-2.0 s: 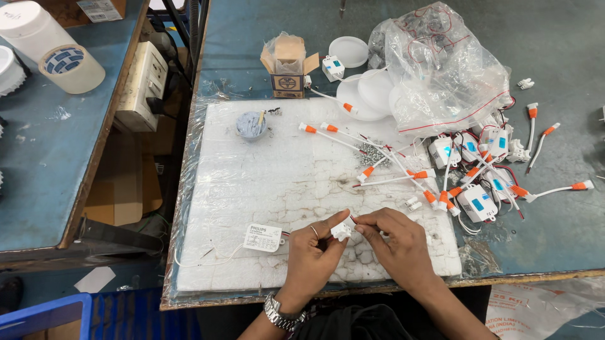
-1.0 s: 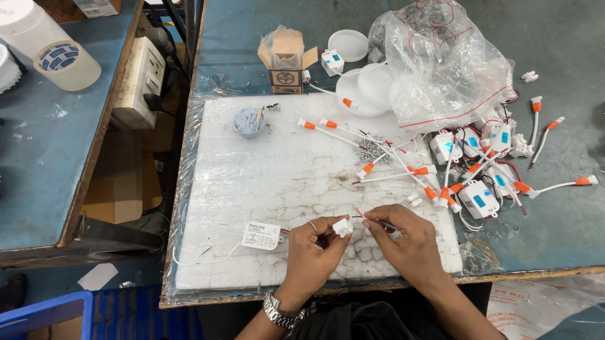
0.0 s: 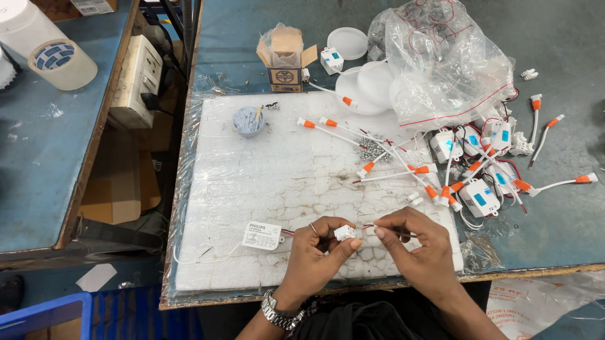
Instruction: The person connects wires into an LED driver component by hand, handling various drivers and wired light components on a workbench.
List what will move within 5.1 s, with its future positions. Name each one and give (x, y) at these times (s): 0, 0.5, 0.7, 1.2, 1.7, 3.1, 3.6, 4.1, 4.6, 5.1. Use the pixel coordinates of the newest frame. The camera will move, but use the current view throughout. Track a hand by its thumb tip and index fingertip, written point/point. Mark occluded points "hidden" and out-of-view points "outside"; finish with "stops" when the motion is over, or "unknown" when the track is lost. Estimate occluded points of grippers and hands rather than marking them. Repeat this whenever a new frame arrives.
small white push terminal connector: (344, 232) (344, 232) (342, 231) (343, 233) (348, 233) (354, 242) (354, 243) (353, 239) (353, 241) (358, 238)
white cable with orange plug: (399, 233) (391, 236) (389, 237) (389, 238) (383, 231) hidden hidden (396, 252) (390, 251) (395, 244)
right hand: (377, 232)/(378, 226) (373, 235)/(374, 228) (371, 237)/(372, 230) (367, 239)/(365, 229) (366, 231)/(367, 231) (372, 237)/(374, 233) (368, 238)/(372, 235) (370, 240)/(366, 231) (367, 237)/(370, 239) (377, 243)/(375, 229)

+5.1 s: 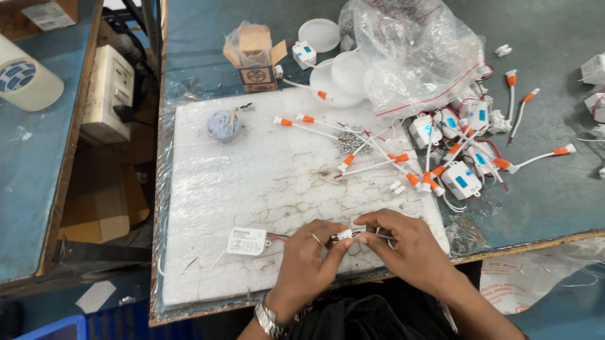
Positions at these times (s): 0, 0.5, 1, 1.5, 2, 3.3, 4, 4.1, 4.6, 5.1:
white Philips LED driver with red and black wires: (247, 242) (264, 244) (263, 237) (278, 241) (516, 174) (593, 76) stops
small white push terminal connector: (344, 234) (370, 225) (366, 227) (377, 252) (582, 211) outside stops
white cable with orange plug: (383, 236) (394, 223) (401, 228) (407, 256) (528, 237) outside stops
white cable with orange plug: (543, 156) (543, 156) (543, 156) (543, 156) hidden hidden hidden (370, 125) (387, 175) (362, 240)
white cable with orange plug: (511, 97) (511, 97) (511, 97) (511, 97) (511, 97) (517, 82) (391, 125) (357, 157) (343, 182) (343, 182)
left hand: (350, 243)/(345, 225) (276, 252)/(278, 227) (278, 250)/(274, 220) (296, 252)/(290, 225) (347, 245)/(344, 224) (350, 230)/(347, 210) (351, 232)/(347, 204) (349, 230)/(345, 200) (352, 223)/(345, 199) (369, 211)/(374, 202)
right hand: (362, 238)/(360, 224) (393, 233)/(392, 227) (415, 237)/(405, 219) (376, 256)/(365, 217) (581, 154)/(567, 150) (518, 94)/(539, 92) (401, 142)/(398, 124) (371, 149)/(371, 129) (391, 177)/(372, 174) (362, 243)/(358, 248)

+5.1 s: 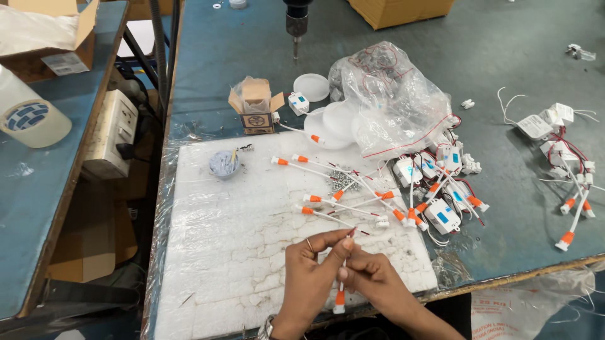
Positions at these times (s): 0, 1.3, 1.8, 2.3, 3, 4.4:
white cable with orange plug: (342, 272) (314, 281) (306, 289) (307, 293) (311, 290) (318, 292)
small white push terminal connector: (473, 167) (368, 256) (350, 270) (343, 276) stops
left hand: (347, 241)/(351, 233) (330, 271)/(330, 266) (327, 285)/(322, 285) (328, 290)/(325, 291) (333, 286)/(330, 284) (340, 287)/(337, 287)
right hand: (342, 275)/(338, 280) (375, 263)/(368, 246) (357, 279)/(351, 259) (348, 288)/(347, 254) (349, 283)/(351, 264) (353, 284)/(359, 280)

